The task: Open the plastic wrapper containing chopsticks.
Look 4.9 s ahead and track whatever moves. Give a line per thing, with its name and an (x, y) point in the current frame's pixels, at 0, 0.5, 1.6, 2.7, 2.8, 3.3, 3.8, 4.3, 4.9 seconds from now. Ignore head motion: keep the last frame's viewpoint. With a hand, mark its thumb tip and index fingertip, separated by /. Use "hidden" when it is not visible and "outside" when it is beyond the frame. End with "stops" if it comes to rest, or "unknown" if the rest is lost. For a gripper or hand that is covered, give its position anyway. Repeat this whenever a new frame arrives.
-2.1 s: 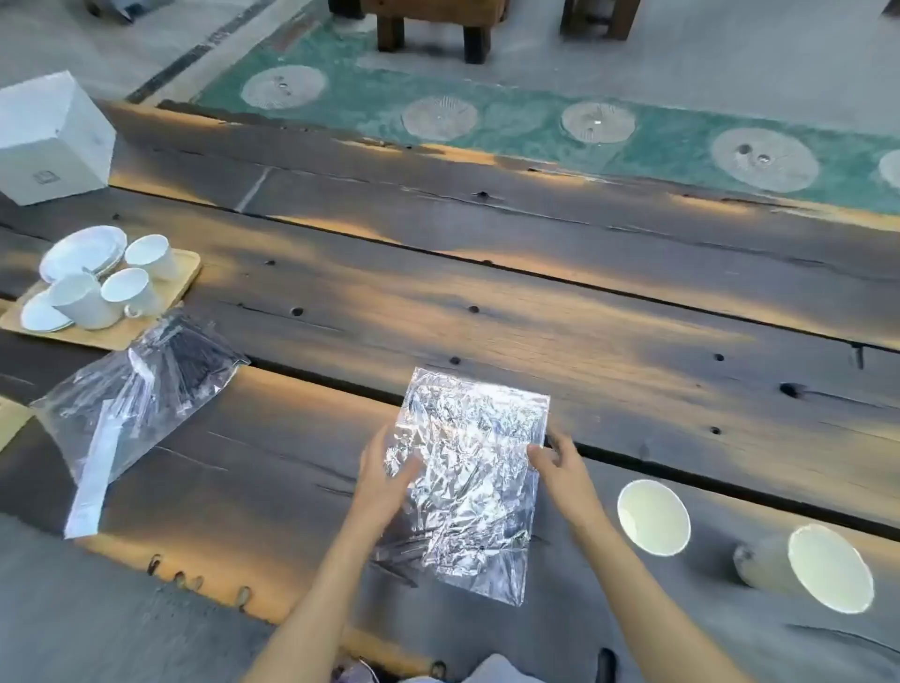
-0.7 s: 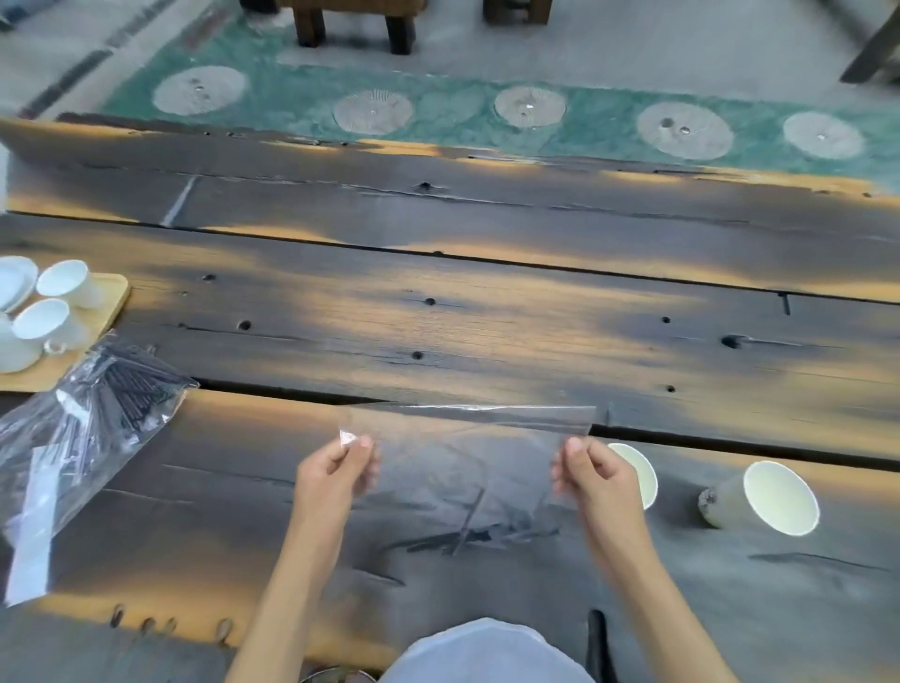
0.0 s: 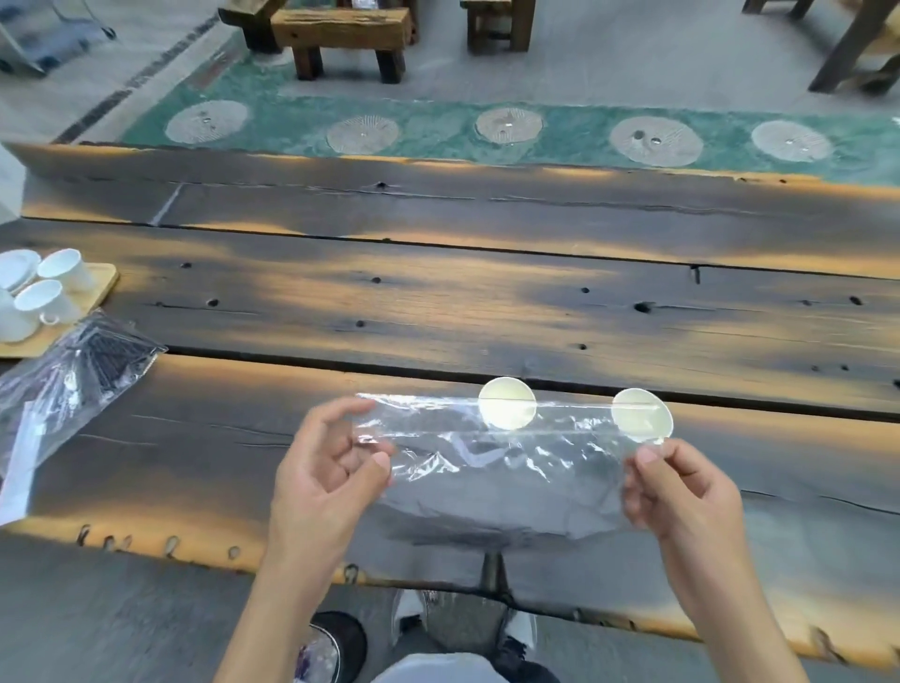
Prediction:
clear plastic wrapper: (499, 468) (456, 536) (409, 490) (366, 451) (365, 452) (364, 431) (347, 455) (344, 302) (468, 258)
left hand: (395, 454)/(376, 402) (440, 469)/(428, 421) (373, 456)/(384, 403) (218, 387)/(239, 397) (211, 392)/(234, 400) (322, 400)/(310, 348) (319, 348)/(330, 372) (214, 382)/(212, 382) (346, 387)/(345, 381)
right hand: (637, 454)/(638, 468) (421, 469)/(424, 447) (432, 407)/(436, 434) (466, 434)/(470, 442) (473, 424)/(474, 434) (471, 413)/(462, 411) (472, 417)/(463, 428) (483, 324)/(466, 329) (522, 351)/(524, 342)

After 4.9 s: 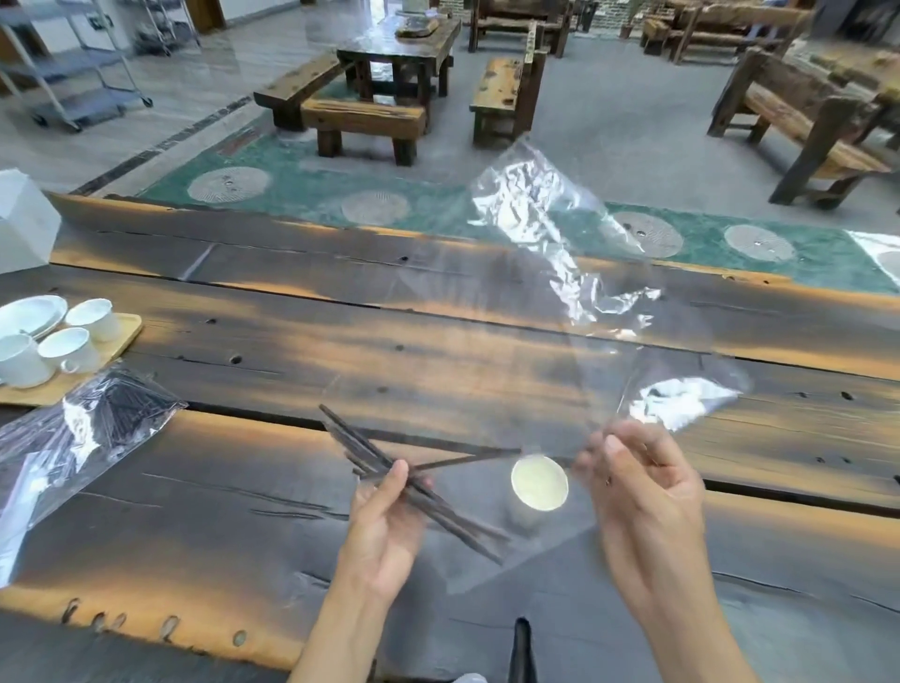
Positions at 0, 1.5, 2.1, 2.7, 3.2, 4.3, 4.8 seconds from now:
clear plastic wrapper: (548, 352) (453, 463) (456, 462) (477, 476) (545, 520) (552, 563) (548, 567)
bunch of bare black chopsticks: (401, 479) (356, 486) (347, 489) (352, 488) (387, 504) (442, 528) (449, 525)
bunch of clear-sleeved chopsticks: (422, 493) (379, 511) (374, 513) (375, 515) (405, 531) (442, 543) (454, 547)
left hand: (418, 464)/(413, 458) (381, 472)/(382, 469) (374, 472)/(370, 466) (372, 474)/(374, 471) (410, 484)/(409, 473) (426, 491)/(425, 482) (440, 493)/(429, 491)
right hand: (606, 443)/(612, 436) (614, 445)/(623, 453) (622, 454)/(641, 464) (626, 493)/(642, 501) (535, 518)/(504, 478) (441, 505)/(452, 479) (441, 496)/(442, 498)

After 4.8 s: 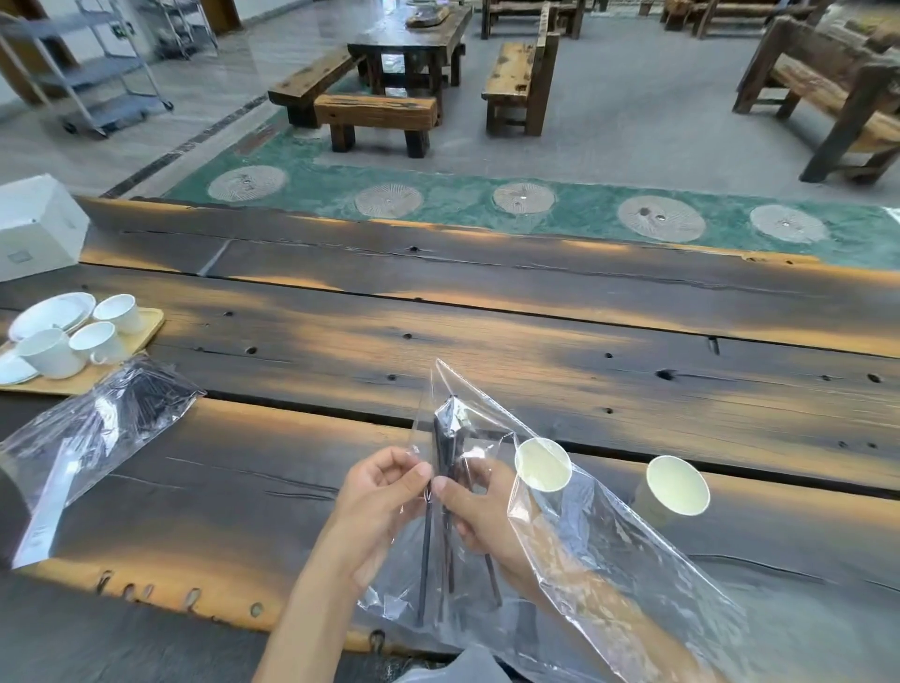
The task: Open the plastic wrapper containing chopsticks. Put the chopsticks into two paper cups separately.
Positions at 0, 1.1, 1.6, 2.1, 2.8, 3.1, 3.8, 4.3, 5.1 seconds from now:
clear plastic wrapper: (541, 542) (547, 543) (509, 532) (352, 507) (286, 442) (292, 433) stops
bunch of bare black chopsticks: (443, 500) (490, 542) (524, 540) (448, 485) (455, 480) (448, 491) (416, 488) (401, 490) (387, 499)
bunch of clear-sleeved chopsticks: (447, 521) (506, 534) (587, 523) (376, 408) (348, 394) (356, 394) (370, 383) (382, 396) (382, 396)
left hand: (434, 469)/(424, 467) (446, 471)/(420, 479) (383, 474)/(383, 479) (239, 492)/(238, 490) (257, 516)/(258, 514) (282, 495)/(280, 500) (372, 504)/(380, 499) (410, 463)/(384, 445) (394, 474)/(395, 481)
right hand: (435, 473)/(436, 474) (464, 461)/(464, 467) (486, 488)/(489, 501) (430, 435)/(429, 452) (449, 452)/(444, 458) (443, 467)/(436, 470) (454, 471)/(461, 466) (473, 520)/(460, 508) (451, 490)/(461, 489)

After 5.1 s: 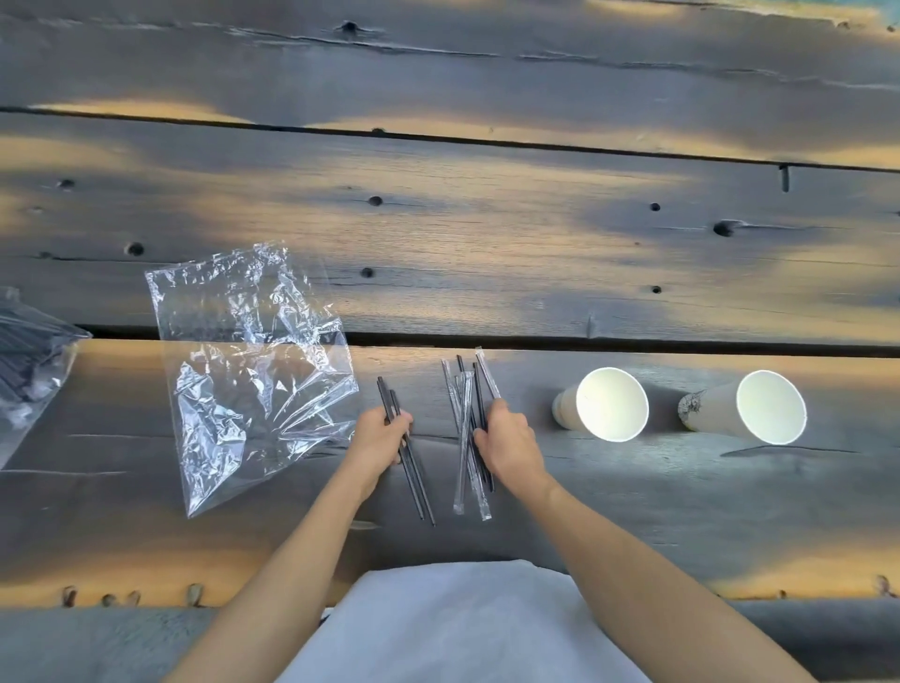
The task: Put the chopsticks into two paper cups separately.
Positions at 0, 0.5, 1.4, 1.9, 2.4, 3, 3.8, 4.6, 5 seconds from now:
bunch of bare black chopsticks: (405, 451) (408, 445) (441, 433) (422, 389) (481, 433) (547, 408) (562, 402) (722, 398) (646, 396)
left hand: (405, 417)/(409, 426) (405, 419)/(410, 408) (440, 400)/(453, 397) (430, 379)/(437, 369) (500, 446)/(502, 462) (508, 438)/(508, 448) (529, 430)/(515, 474) (455, 406)/(469, 428) (437, 426)/(451, 433)
right hand: (483, 429)/(492, 423) (490, 438)/(495, 424) (441, 424)/(453, 446) (486, 412)/(446, 426) (496, 384)/(477, 388) (549, 390)/(554, 401) (640, 349)/(591, 364) (743, 391)/(746, 393) (661, 389)/(655, 391)

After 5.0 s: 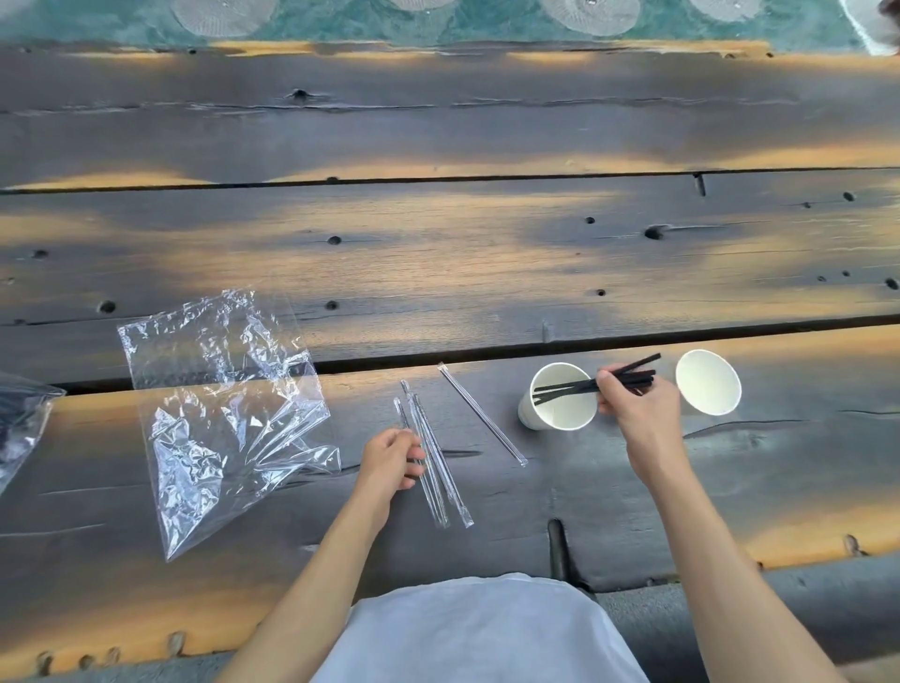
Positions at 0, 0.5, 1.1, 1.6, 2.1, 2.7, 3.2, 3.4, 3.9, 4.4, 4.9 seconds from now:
bunch of bare black chopsticks: (596, 386) (578, 389) (585, 388) stops
bunch of clear-sleeved chopsticks: (433, 459) (433, 459) (433, 459) (410, 425) (415, 427) (434, 422) (541, 427) (660, 404) (823, 401) (739, 393) (738, 369)
left hand: (407, 438)/(421, 443) (405, 446)/(418, 448) (397, 439)/(402, 431) (431, 444)/(430, 438) (425, 428)/(428, 435) (425, 437)/(442, 461) (471, 458)/(472, 457) (472, 474)/(449, 436) (494, 491)/(470, 426) (495, 491)/(471, 425) (473, 470)/(452, 419)
right hand: (603, 375)/(598, 376) (623, 344)/(618, 334) (477, 420)/(469, 421) (435, 447)/(429, 458) (420, 421)/(425, 420) (428, 420)/(426, 408) (538, 409)/(542, 413) (669, 386)/(672, 388) (842, 391)/(847, 394) (747, 381)/(752, 389) (685, 332)/(682, 313)

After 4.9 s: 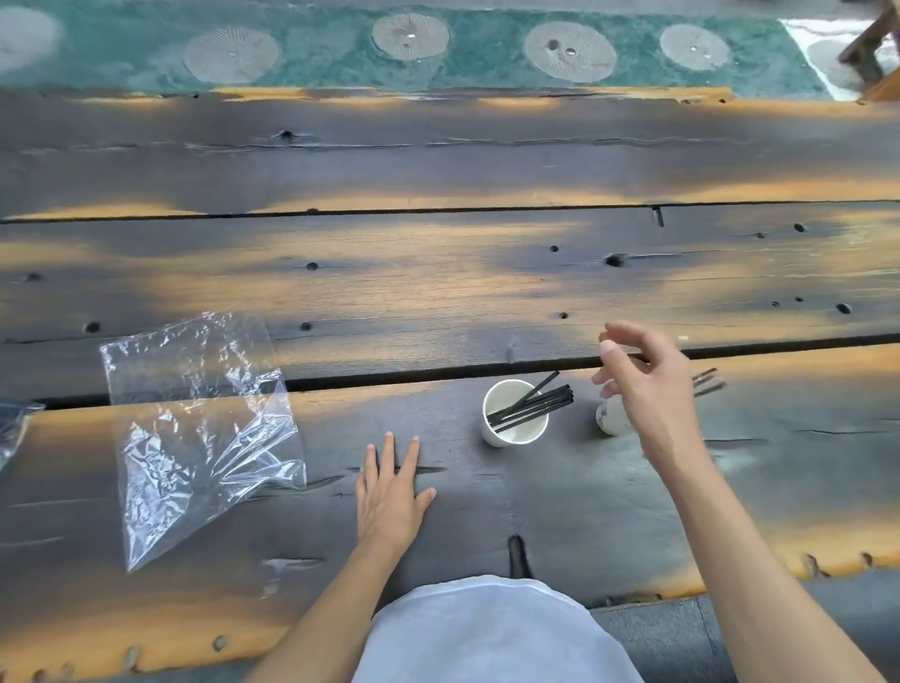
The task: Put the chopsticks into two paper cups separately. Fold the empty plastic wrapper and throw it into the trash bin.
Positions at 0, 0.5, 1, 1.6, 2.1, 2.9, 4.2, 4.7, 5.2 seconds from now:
clear plastic wrapper: (201, 427) (200, 426) (273, 418) (295, 416) (297, 420) (318, 436) (330, 464) (335, 472) (336, 482)
left hand: (431, 485)/(412, 435) (243, 482)/(212, 464) (311, 473)/(316, 453) (318, 515)/(303, 461) (217, 428)/(213, 418) (212, 406)/(217, 395) (248, 464)/(240, 460) (252, 519)/(257, 534) (254, 548)/(250, 559)
right hand: (608, 346)/(607, 329) (368, 455)/(361, 452) (373, 475)/(376, 464) (421, 480)/(414, 486) (391, 405)/(384, 403) (344, 331)/(350, 335) (395, 449)/(392, 444) (412, 466)/(406, 470) (420, 505)/(424, 498)

